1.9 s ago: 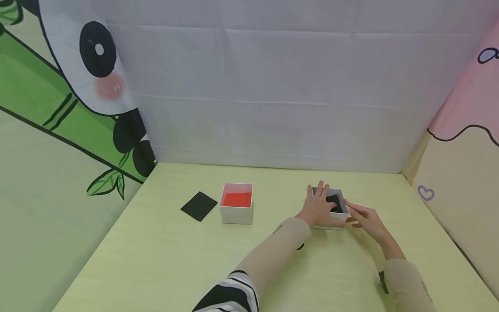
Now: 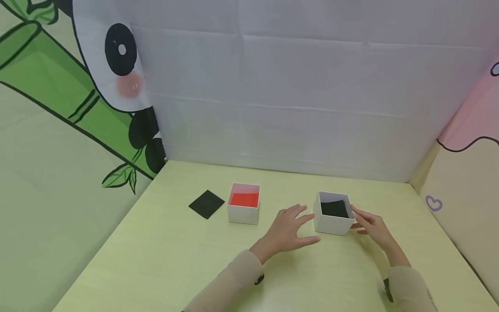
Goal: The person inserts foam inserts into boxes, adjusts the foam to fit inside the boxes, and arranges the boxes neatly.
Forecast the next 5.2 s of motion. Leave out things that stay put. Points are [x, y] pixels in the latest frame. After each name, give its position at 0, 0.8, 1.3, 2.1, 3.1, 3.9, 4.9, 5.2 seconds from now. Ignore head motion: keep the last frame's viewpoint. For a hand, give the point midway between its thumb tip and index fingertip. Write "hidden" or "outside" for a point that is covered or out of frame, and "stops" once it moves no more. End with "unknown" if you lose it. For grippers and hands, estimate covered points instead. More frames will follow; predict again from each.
left hand: [308, 227] [279, 233] [263, 236] [225, 231] [210, 207] [204, 199] [204, 204] [205, 204]

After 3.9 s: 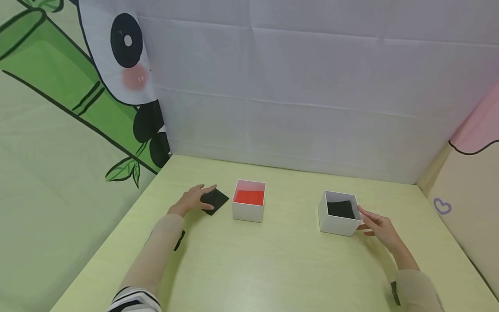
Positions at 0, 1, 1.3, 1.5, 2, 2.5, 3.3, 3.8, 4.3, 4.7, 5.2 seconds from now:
black square foam insert: [213, 200] [212, 201] [212, 201] [212, 201] [209, 201] [201, 201] [201, 208] [200, 214] [200, 225] [213, 233] [224, 241]
left hand: [208, 196] [208, 201] [209, 201] [208, 200] [205, 200] [199, 197] [199, 201] [198, 207] [199, 218] [211, 226] [218, 230]

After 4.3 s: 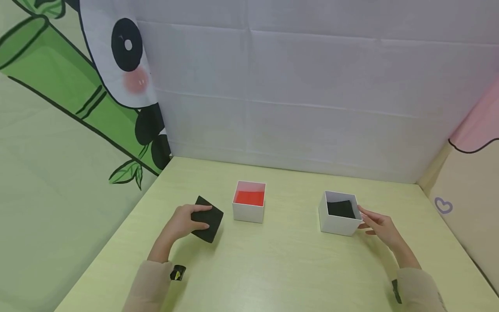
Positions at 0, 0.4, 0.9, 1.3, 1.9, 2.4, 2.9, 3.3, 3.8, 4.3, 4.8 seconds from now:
black square foam insert: [206, 219] [218, 228] [231, 233] [243, 234] [262, 239] [284, 231] [293, 233] [302, 227] [317, 216] [329, 204] [337, 195]
left hand: [204, 215] [216, 223] [224, 226] [235, 230] [252, 235] [271, 226] [280, 227] [289, 221] [303, 212] [314, 201] [321, 191]

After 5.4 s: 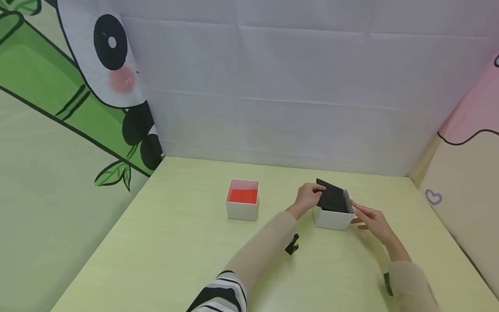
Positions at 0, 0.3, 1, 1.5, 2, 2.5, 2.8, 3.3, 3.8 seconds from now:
left hand: [316, 191] [320, 191] [321, 198] [321, 200] [333, 208] [334, 210] [333, 214] [341, 217] [340, 219]

